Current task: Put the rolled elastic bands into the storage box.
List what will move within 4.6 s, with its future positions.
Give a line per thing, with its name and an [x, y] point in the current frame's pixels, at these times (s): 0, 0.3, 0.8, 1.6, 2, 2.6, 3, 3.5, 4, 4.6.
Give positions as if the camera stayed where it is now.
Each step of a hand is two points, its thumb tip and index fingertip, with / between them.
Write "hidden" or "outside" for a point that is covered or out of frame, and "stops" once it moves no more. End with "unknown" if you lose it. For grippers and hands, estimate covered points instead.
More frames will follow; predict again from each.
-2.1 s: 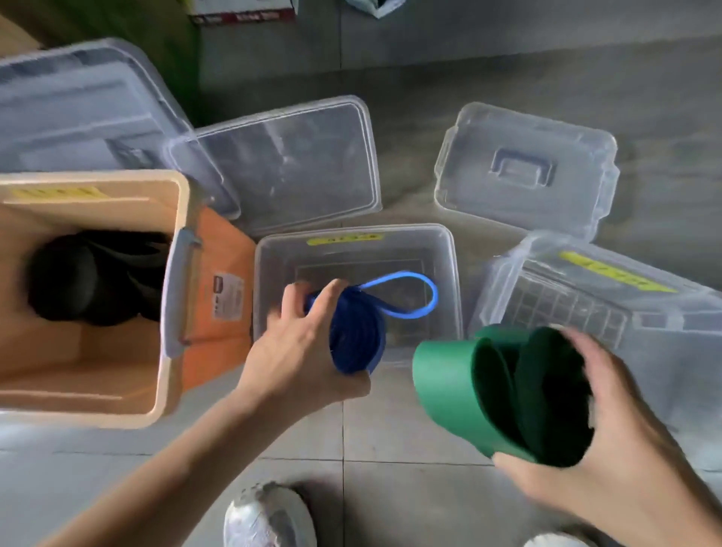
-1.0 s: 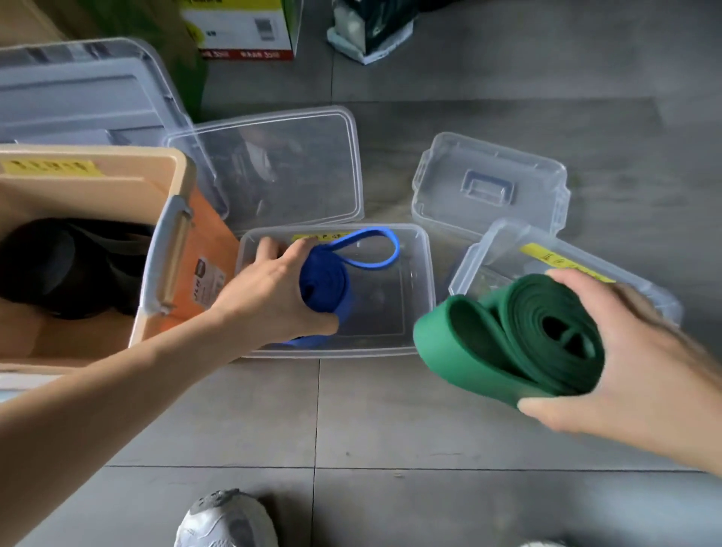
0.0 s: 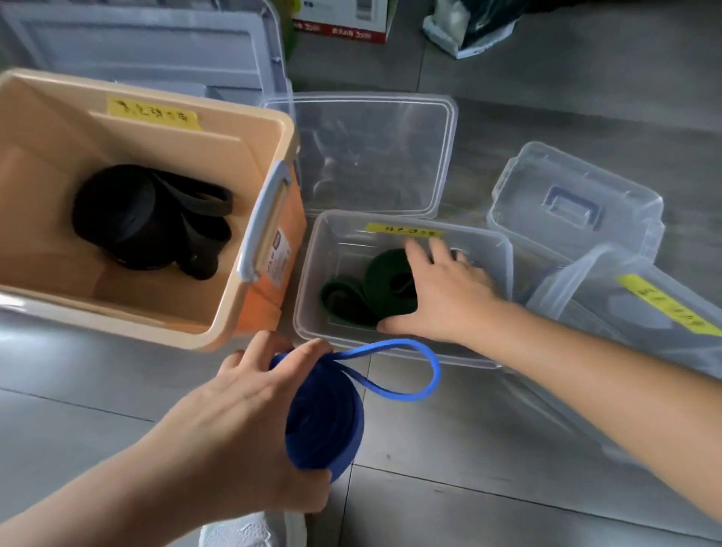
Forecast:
rolled blue elastic band: [325, 415] [455, 347] [629, 392] [609, 361] [607, 359] [603, 357] [586, 340] stops
rolled green elastic band: [384, 286] [440, 287] stops
clear storage box with side latches: [632, 338] [680, 372] [649, 354] [653, 350] [666, 356] stops
clear lid with handle: [575, 208] [575, 208] [575, 208] [575, 208] [575, 208] [575, 208] [575, 208] [575, 208] [586, 194] [689, 135]
left hand: [325, 493]/[342, 334] [454, 418]/[475, 275] [608, 454]/[698, 344] [595, 397]/[620, 323] [576, 393]/[599, 309] [574, 389]/[597, 303] [637, 287]/[656, 242] [564, 213]/[553, 194] [525, 211]/[529, 213] [604, 106]/[611, 77]
right hand: [373, 326]/[401, 235] [669, 333]/[679, 265] outside outside [708, 403]/[712, 386] [624, 390]/[637, 385] outside outside [653, 274]/[627, 253] outside

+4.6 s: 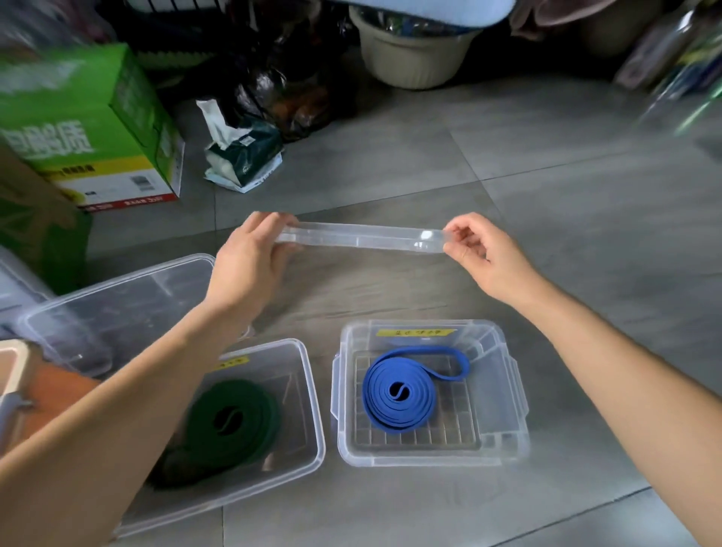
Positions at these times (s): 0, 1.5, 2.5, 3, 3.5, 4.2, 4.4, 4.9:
clear storage box with side latches: [430, 392] [434, 410] [431, 349] [400, 330] stops
clear lid with handle: [363, 237] [433, 395] [431, 335] [398, 319] stops
plain clear plastic box: [226, 434] [226, 434] [226, 434] [226, 434] [226, 434] [226, 434] [223, 432] [253, 423]
flat clear plastic lid: [126, 316] [126, 316] [126, 316] [126, 316] [158, 261] [220, 427] [227, 425] [254, 418]
left hand: [295, 239]/[292, 219] [369, 365]/[372, 379] [359, 331]/[341, 305] [173, 292]/[151, 247] [168, 274]/[198, 266] [152, 446]/[89, 420] [106, 451]/[79, 455] [138, 469]/[120, 466]
right hand: [442, 248]/[443, 236] [509, 366]/[485, 382] [487, 314]/[504, 290] [316, 317]/[309, 288] [299, 311]/[286, 325] [309, 406]/[311, 358] [310, 403]/[319, 389] [341, 393]/[355, 415]

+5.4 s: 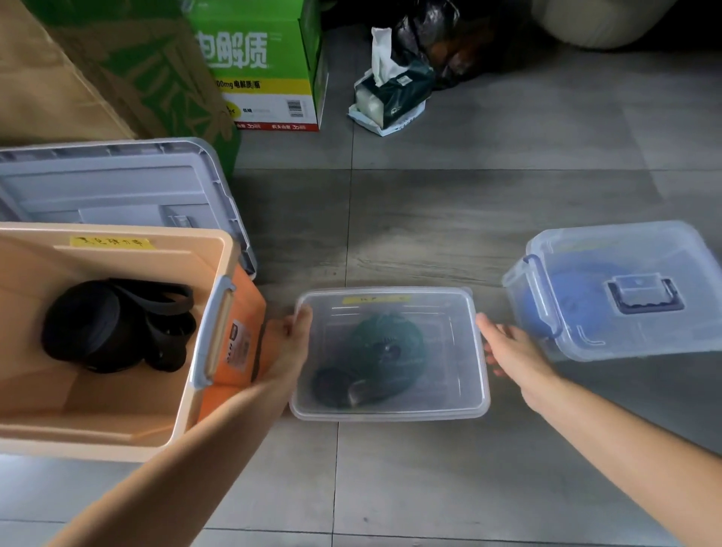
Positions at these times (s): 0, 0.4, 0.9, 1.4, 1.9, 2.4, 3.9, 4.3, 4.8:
plain clear plastic box: [389, 356] [392, 353] [392, 355] [397, 324] stops
flat clear plastic lid: [389, 352] [392, 350] [392, 350] [397, 319] [400, 317] [395, 320] stops
blue-gray lid with handle: [113, 189] [113, 189] [113, 189] [113, 189] [113, 189] [113, 189] [49, 310] [84, 311] [66, 323]
left hand: [300, 300]/[299, 322] [308, 283]/[307, 298] [322, 382]/[312, 391] [328, 360]/[313, 371] [358, 365]/[338, 312] [156, 333]/[155, 307] outside outside outside
right hand: [477, 313]/[482, 330] [461, 280]/[473, 311] [465, 387]/[494, 404] [467, 359]/[483, 351] [410, 379]/[413, 310] [353, 336]/[346, 299] [99, 445]/[130, 395] [235, 368]/[238, 347] [237, 338]/[234, 367]

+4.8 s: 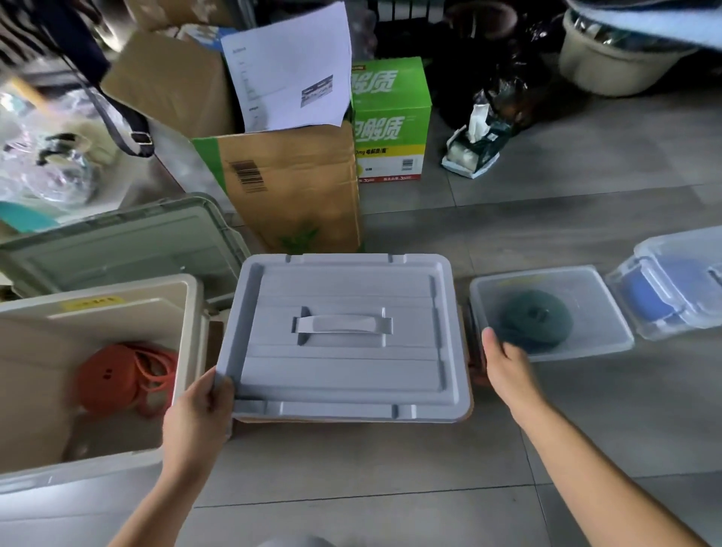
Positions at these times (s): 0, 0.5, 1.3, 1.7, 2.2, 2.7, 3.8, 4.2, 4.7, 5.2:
blue-gray lid with handle: [344, 334] [356, 340] [381, 337] [381, 326] [389, 316] stops
green lid with white handle: [118, 250] [118, 250] [118, 250] [118, 250] [118, 250] [118, 250] [107, 258] [18, 324] [53, 385] [74, 397]
left hand: [221, 379]/[219, 408] [271, 333]/[257, 354] [279, 348]/[276, 355] [280, 332]/[274, 338] [202, 405]/[183, 392] [63, 364]/[52, 344] outside/[2, 272] outside outside outside
right hand: [481, 329]/[475, 352] [459, 340]/[471, 341] [477, 318]/[494, 302] [478, 308]/[493, 313] [319, 338]/[299, 303] [207, 294]/[221, 267] [201, 203]/[228, 221] [148, 302]/[183, 278] [150, 457]/[188, 391] [180, 470]/[196, 416]

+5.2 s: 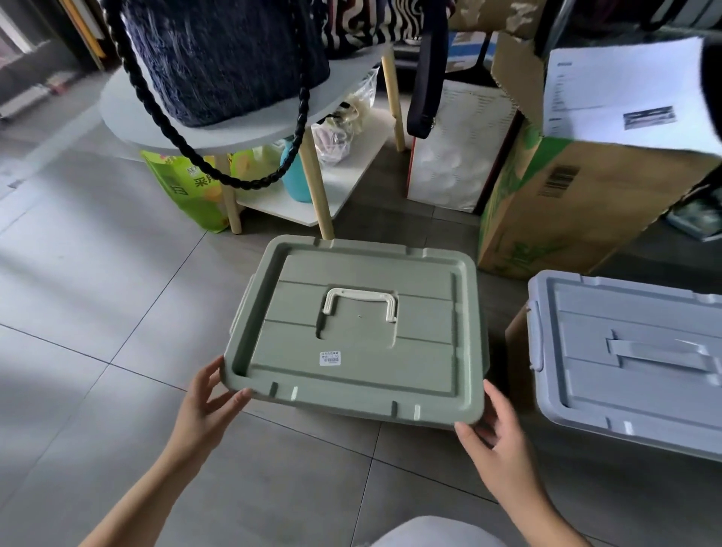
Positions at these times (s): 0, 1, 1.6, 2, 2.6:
green lid with white handle: [359, 327] [370, 330] [372, 328] [394, 311] [404, 301]
left hand: [247, 392]/[234, 359] [264, 326]/[254, 335] [264, 320]/[244, 338] [297, 321]/[285, 299] [311, 322]/[304, 318]
right hand: [456, 428]/[472, 384] [471, 341]/[491, 339] [475, 333]/[492, 318] [481, 331]/[508, 292] [557, 366]/[547, 345]

